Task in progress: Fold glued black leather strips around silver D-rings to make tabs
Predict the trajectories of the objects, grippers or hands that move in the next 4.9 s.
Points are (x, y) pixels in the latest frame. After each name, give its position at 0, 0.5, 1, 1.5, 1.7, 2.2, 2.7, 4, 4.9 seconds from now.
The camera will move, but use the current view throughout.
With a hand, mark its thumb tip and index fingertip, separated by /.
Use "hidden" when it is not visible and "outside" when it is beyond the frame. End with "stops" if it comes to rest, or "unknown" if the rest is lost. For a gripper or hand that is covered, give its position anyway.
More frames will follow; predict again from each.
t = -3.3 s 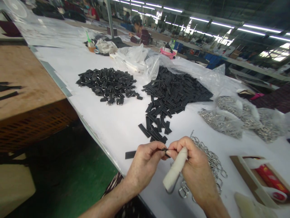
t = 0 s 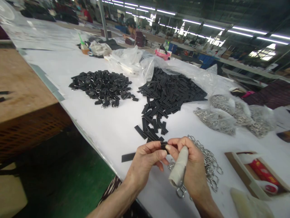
awl with white wrapped handle: (180, 163) (180, 165) (210, 157) outside outside outside outside outside outside
folded black leather tab with D-ring: (164, 145) (164, 144) (165, 145) (183, 155) (198, 161) (212, 173) (219, 184) (218, 184) (218, 187)
left hand: (168, 151)/(168, 149) (169, 148)/(167, 148) (167, 147)/(166, 148) (186, 159)/(186, 163) (200, 165)/(201, 170) (216, 177)/(211, 174) (221, 187)/(219, 192) (222, 190)/(223, 193) (221, 192)/(223, 196)
right hand: (170, 145)/(179, 154) (168, 145)/(179, 156) (185, 143)/(193, 152) (258, 169)/(253, 180) (266, 179)/(272, 192) outside (279, 197)/outside (257, 184)/(262, 207) (244, 181)/(253, 204)

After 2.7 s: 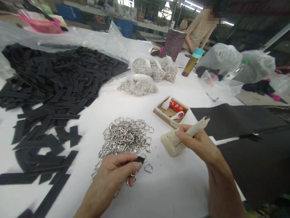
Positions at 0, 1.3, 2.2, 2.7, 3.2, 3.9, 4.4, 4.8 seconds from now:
awl with white wrapped handle: (194, 130) (178, 145) (175, 146) (173, 145) (172, 144) (182, 153) (174, 159) (142, 162)
folded black leather tab with D-ring: (140, 160) (137, 163) (139, 165) (138, 164) (139, 165) (131, 166) (102, 164) (63, 177)
left hand: (141, 163)/(141, 168) (140, 167)/(141, 170) (140, 169)/(144, 171) (140, 168)/(144, 170) (139, 167)/(143, 177) (132, 162)/(133, 170) (100, 162)/(106, 157) (67, 175)/(70, 170)
right hand: (175, 132)/(186, 141) (152, 144)/(162, 158) (147, 146)/(158, 159) (147, 146)/(158, 158) (148, 146)/(158, 158) (153, 148)/(159, 148) (150, 168)/(150, 153) (135, 156)/(127, 154)

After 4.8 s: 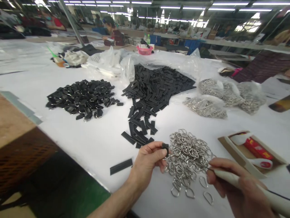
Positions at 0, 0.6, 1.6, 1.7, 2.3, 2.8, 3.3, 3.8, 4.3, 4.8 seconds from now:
awl with white wrapped handle: (245, 185) (214, 164) (212, 169) (211, 167) (223, 165) (200, 176) (197, 171) (200, 166) (199, 163) (196, 164)
folded black leather tab with D-ring: (165, 151) (164, 152) (163, 152) (164, 152) (166, 159) (167, 152) (168, 151) (168, 153) (168, 155) (169, 155)
left hand: (169, 151)/(167, 149) (166, 151)/(162, 149) (170, 155)/(169, 156) (169, 156)/(169, 158) (172, 163)/(171, 166) (168, 154)/(166, 151) (168, 156)/(166, 149) (169, 157)/(169, 155) (169, 160)/(172, 159) (173, 161)/(174, 154)
right hand: (238, 174)/(215, 165) (189, 149)/(188, 158) (182, 159)/(185, 166) (181, 161)/(185, 166) (190, 154)/(189, 160) (177, 155)/(180, 156) (175, 153)/(178, 152) (174, 154)/(178, 151) (175, 157)/(180, 153) (175, 156)/(179, 153)

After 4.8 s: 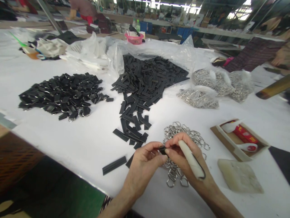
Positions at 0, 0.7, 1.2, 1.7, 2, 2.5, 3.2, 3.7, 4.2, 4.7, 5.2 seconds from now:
awl with white wrapped handle: (189, 157) (183, 165) (184, 165) (182, 170) (182, 167) (192, 158) (195, 163) (202, 172) (207, 173) (195, 207) (183, 176)
folded black leather tab with D-ring: (163, 150) (163, 154) (162, 154) (163, 155) (162, 156) (164, 152) (167, 155) hidden hidden hidden hidden
black leather strip: (114, 165) (114, 165) (114, 165) (114, 165) (114, 165) (114, 165) (114, 165) (114, 168) (115, 171) (117, 168) (143, 149)
left hand: (167, 156)/(168, 149) (160, 154)/(164, 160) (158, 153)/(162, 158) (158, 156)/(164, 161) (159, 152)/(161, 162) (165, 155)/(169, 161) (167, 157)/(168, 165) (131, 146)/(133, 146) (114, 167)/(120, 162) (115, 169)/(116, 171) (146, 153)/(146, 157)
right hand: (168, 151)/(172, 147) (167, 152)/(169, 153) (167, 153)/(169, 151) (167, 158)/(167, 155) (166, 154)/(168, 154) (170, 149)/(177, 152) (173, 151)/(178, 152) (176, 159)/(181, 156) (187, 159)/(186, 149) (182, 188)/(180, 188) (183, 165)/(174, 170)

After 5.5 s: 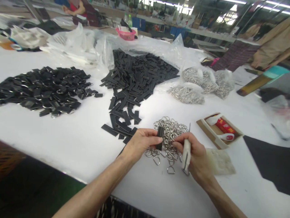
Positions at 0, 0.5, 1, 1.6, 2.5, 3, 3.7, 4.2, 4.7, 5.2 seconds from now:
awl with white wrapped handle: (187, 152) (187, 147) (186, 153) (196, 151) (183, 161) (193, 155) (188, 153) (180, 166) (177, 166) (184, 154)
black leather strip: (160, 138) (161, 140) (162, 141) (165, 143) (162, 145) (163, 145) (168, 153) (162, 143) (162, 144) (167, 142)
silver D-ring: (171, 143) (170, 140) (169, 141) (174, 139) (167, 138) (168, 141) (173, 148) (165, 143) (164, 145) hidden
left hand: (163, 139)/(164, 142) (163, 144)/(170, 144) (166, 147)/(169, 144) (168, 145)/(167, 158) (165, 153)/(172, 148) (164, 156)/(170, 134) (174, 148)/(173, 160) (164, 137)/(164, 146) (167, 140)/(164, 145) (172, 147)/(176, 141)
right hand: (176, 143)/(177, 142) (174, 139)/(178, 140) (173, 141)/(175, 141) (180, 139)/(183, 137) (175, 152)/(171, 156) (179, 142)/(183, 141) (175, 144)/(178, 144) (173, 156)/(170, 161) (170, 155)/(168, 162) (171, 144)/(176, 146)

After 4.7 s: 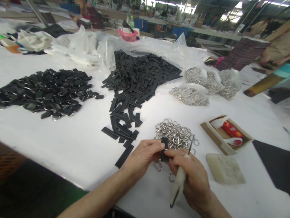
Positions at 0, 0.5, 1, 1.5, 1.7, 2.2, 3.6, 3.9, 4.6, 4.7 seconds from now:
awl with white wrapped handle: (181, 176) (188, 162) (189, 163) (187, 164) (186, 163) (190, 161) (188, 161) (185, 161) (164, 186) (160, 195)
black leather strip: (164, 150) (170, 147) (168, 148) (168, 148) (169, 148) (170, 149) (167, 150) (166, 149) (143, 172) (140, 178)
silver D-ring: (167, 151) hidden hidden hidden hidden hidden (166, 158) (165, 158) (142, 181) (139, 191)
left hand: (169, 146)/(166, 151) (175, 154)/(179, 147) (169, 151)/(176, 153) (170, 152)/(174, 158) (170, 152)/(174, 157) (171, 154)/(176, 158) (170, 151)/(173, 156) (170, 149)/(171, 152) (145, 174)/(147, 178) (142, 181)/(144, 186)
right hand: (172, 162)/(170, 170) (173, 150)/(179, 152) (174, 150)/(179, 151) (173, 150)/(177, 150) (173, 149)/(176, 149) (174, 151)/(181, 151) (174, 149)/(180, 151) (172, 149)/(176, 151) (150, 176)/(153, 170) (146, 183)/(150, 180)

